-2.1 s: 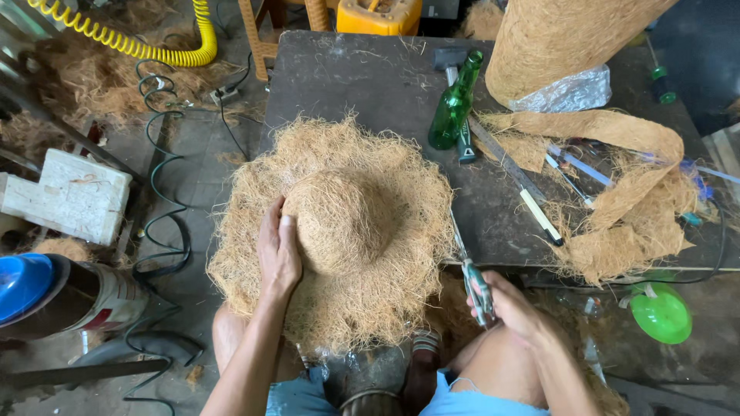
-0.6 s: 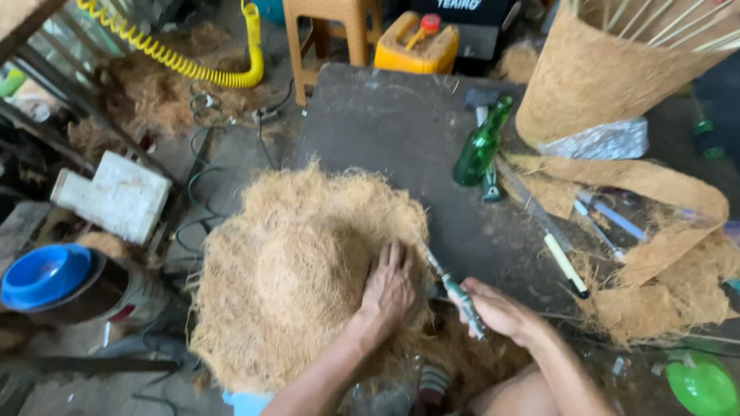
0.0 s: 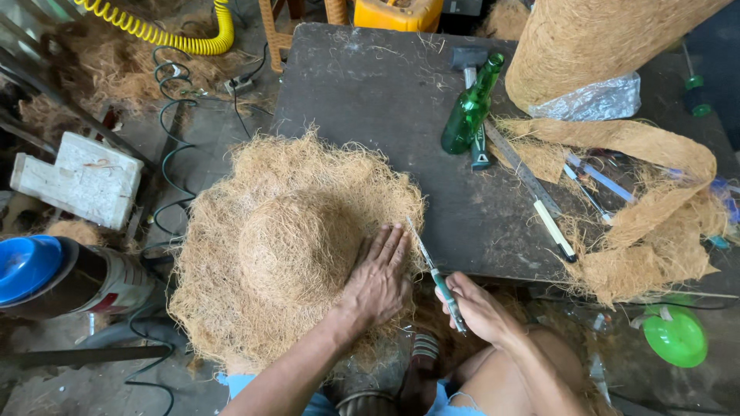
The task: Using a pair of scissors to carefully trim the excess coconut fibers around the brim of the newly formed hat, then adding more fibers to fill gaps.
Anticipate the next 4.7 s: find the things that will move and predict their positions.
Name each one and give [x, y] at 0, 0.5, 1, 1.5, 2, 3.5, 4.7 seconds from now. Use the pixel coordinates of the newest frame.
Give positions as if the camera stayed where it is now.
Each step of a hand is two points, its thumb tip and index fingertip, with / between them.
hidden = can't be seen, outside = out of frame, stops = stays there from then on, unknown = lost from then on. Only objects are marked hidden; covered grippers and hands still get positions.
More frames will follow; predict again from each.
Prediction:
green-handled scissors: [435, 273] [434, 274] [443, 297] [436, 293] [429, 293] [426, 277] [424, 280]
left hand: [409, 275]/[409, 234] [411, 278]/[409, 235] [410, 267]/[405, 231] [400, 265]/[409, 234] [407, 265]/[407, 233] [408, 278]/[411, 245] [396, 261]/[410, 233]
right hand: [438, 289]/[438, 293] [435, 291]/[442, 299] [455, 320]/[449, 326] [444, 317]/[440, 323] [433, 313]/[447, 294] [439, 303]/[433, 295] [434, 294]/[435, 297]

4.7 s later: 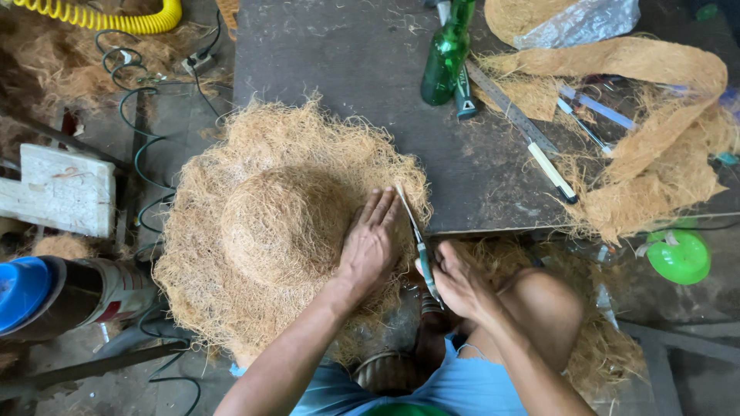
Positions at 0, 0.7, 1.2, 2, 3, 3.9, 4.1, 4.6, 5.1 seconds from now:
green-handled scissors: [421, 246] [418, 239] [425, 243] [418, 227] [418, 242] [427, 259] [428, 254] [427, 235] [417, 226]
left hand: [388, 231]/[399, 199] [391, 232]/[399, 203] [388, 236]/[402, 206] [394, 223]/[385, 187] [397, 227]/[389, 190] [399, 234]/[395, 197] [396, 237]/[393, 197] [392, 213]/[383, 178] [393, 210]/[380, 177]
right hand: [433, 259]/[434, 261] [433, 253]/[430, 256] [429, 262]/[435, 265] [428, 243]/[433, 247] [426, 260]/[431, 258] [423, 280]/[428, 285] [426, 275]/[433, 278] [425, 251]/[434, 257] [415, 243]/[424, 248]

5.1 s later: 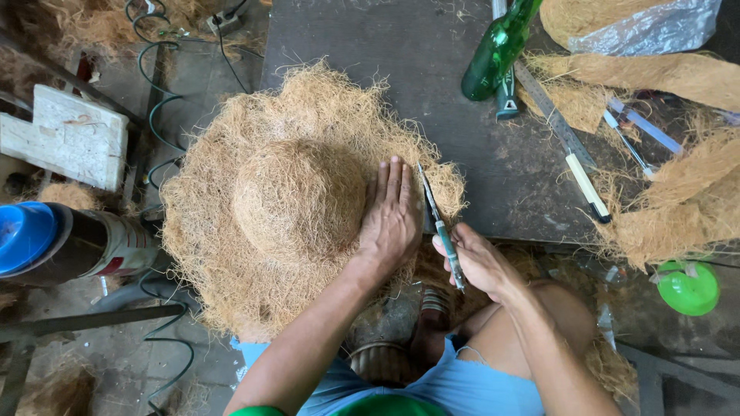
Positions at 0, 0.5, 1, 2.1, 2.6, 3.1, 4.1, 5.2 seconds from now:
coconut fiber hat: [297, 201] [298, 203] [294, 201] [296, 168] stops
green-handled scissors: [439, 225] [474, 205] [510, 218] [446, 245] [428, 240] [423, 221] [418, 233] [438, 211]
coconut fiber offcut strip: [449, 190] [468, 167] [485, 178] [514, 185] stops
left hand: [417, 205]/[408, 169] [421, 205]/[408, 168] [454, 253]/[421, 182] [410, 210]/[406, 172] [408, 202]/[412, 166] stops
right hand: [435, 242]/[442, 248] [478, 213]/[472, 227] [516, 232]/[524, 243] [448, 266]/[445, 269] [422, 256]/[433, 267] [417, 239]/[421, 248] [418, 251]/[417, 257] [434, 224]/[439, 235]

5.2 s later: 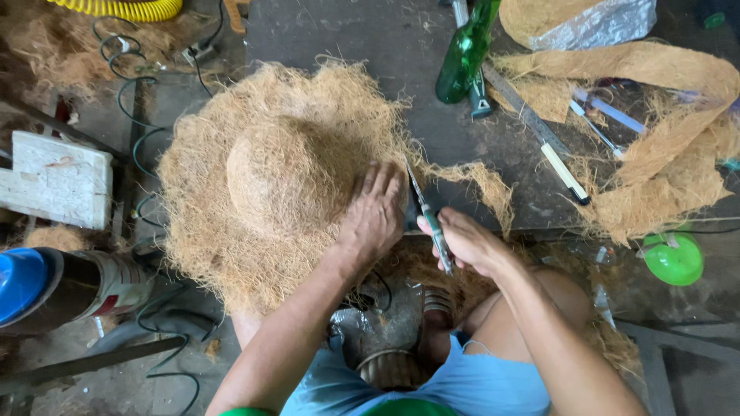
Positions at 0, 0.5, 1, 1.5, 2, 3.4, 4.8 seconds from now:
coconut fiber hat: [287, 185] [285, 181] [286, 181] [288, 182] [289, 180] [291, 168] [292, 165]
green-handled scissors: [427, 211] [422, 202] [424, 204] [425, 192] [458, 185] [417, 212] [431, 192]
left hand: [392, 209]/[401, 175] [391, 205]/[401, 173] [393, 206]/[405, 172] [390, 212]/[407, 178] [388, 215]/[404, 181] [391, 191]/[399, 158] [391, 182]/[403, 155]
right hand: [424, 224]/[430, 234] [427, 216]/[427, 223] [431, 219]/[429, 225] [427, 204]/[429, 216] [458, 199]/[464, 211] [409, 222]/[415, 234] [429, 199]/[432, 212]

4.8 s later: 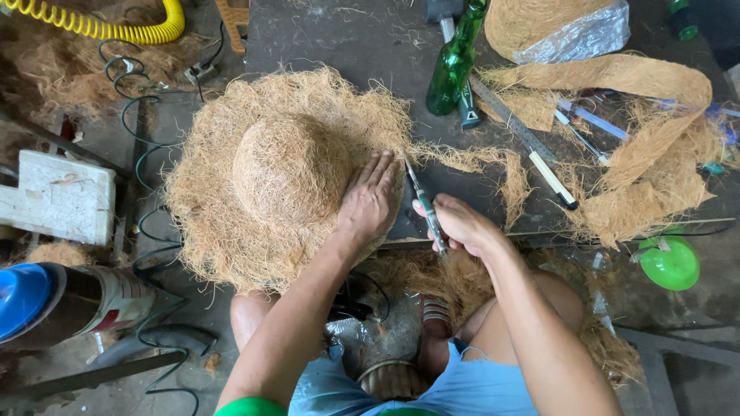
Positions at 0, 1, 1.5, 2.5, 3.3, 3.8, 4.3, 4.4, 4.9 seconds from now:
coconut fiber hat: [289, 176] [293, 209] [287, 223] [287, 217] [285, 217] [285, 216] [289, 213] stops
green-handled scissors: [423, 199] [421, 251] [414, 264] [414, 261] [417, 265] [419, 259] [414, 273] [413, 272] [408, 278]
left hand: [385, 190]/[396, 164] [399, 247]/[405, 213] [385, 260]/[397, 227] [380, 247]/[396, 218] [375, 258]/[398, 228] [374, 263]/[400, 235] [379, 245]/[402, 217] [380, 242]/[403, 215] [385, 236]/[405, 209]
right hand: [421, 206]/[425, 218] [430, 262]/[432, 269] [411, 272]/[421, 280] [405, 271]/[417, 283] [407, 277]/[420, 287] [410, 275]/[422, 282] [410, 285]/[420, 293] [412, 284]/[422, 291] [399, 287]/[411, 298]

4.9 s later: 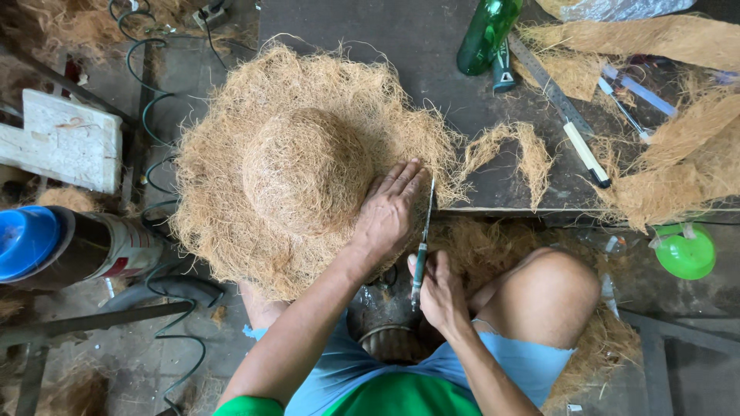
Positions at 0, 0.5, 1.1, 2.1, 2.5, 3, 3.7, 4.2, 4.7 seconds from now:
coconut fiber hat: [305, 171] [301, 172] [294, 181] [293, 179] [294, 176] [296, 170] [304, 149] stops
green-handled scissors: [422, 246] [439, 247] [431, 241] [431, 220] [439, 223] [442, 211] [505, 148] [525, 186] [498, 193]
coconut fiber offcut strip: [496, 139] [496, 139] [496, 139] [496, 139] [496, 139] [496, 139] [529, 131] [524, 147] [524, 147]
left hand: [402, 200]/[425, 173] [398, 212]/[420, 182] [401, 238]/[416, 208] [408, 203]/[415, 170] [409, 204]/[419, 173] [407, 211]/[421, 178] [397, 212]/[417, 191] [401, 182]/[410, 153] [402, 181]/[412, 152]
right hand: [413, 254]/[423, 266] [430, 260]/[431, 268] [424, 254]/[432, 261] [426, 233]/[436, 240] [434, 239]/[442, 244] [438, 231]/[448, 236] [496, 155]/[497, 167] [520, 195]/[542, 210] [529, 208]/[507, 205]

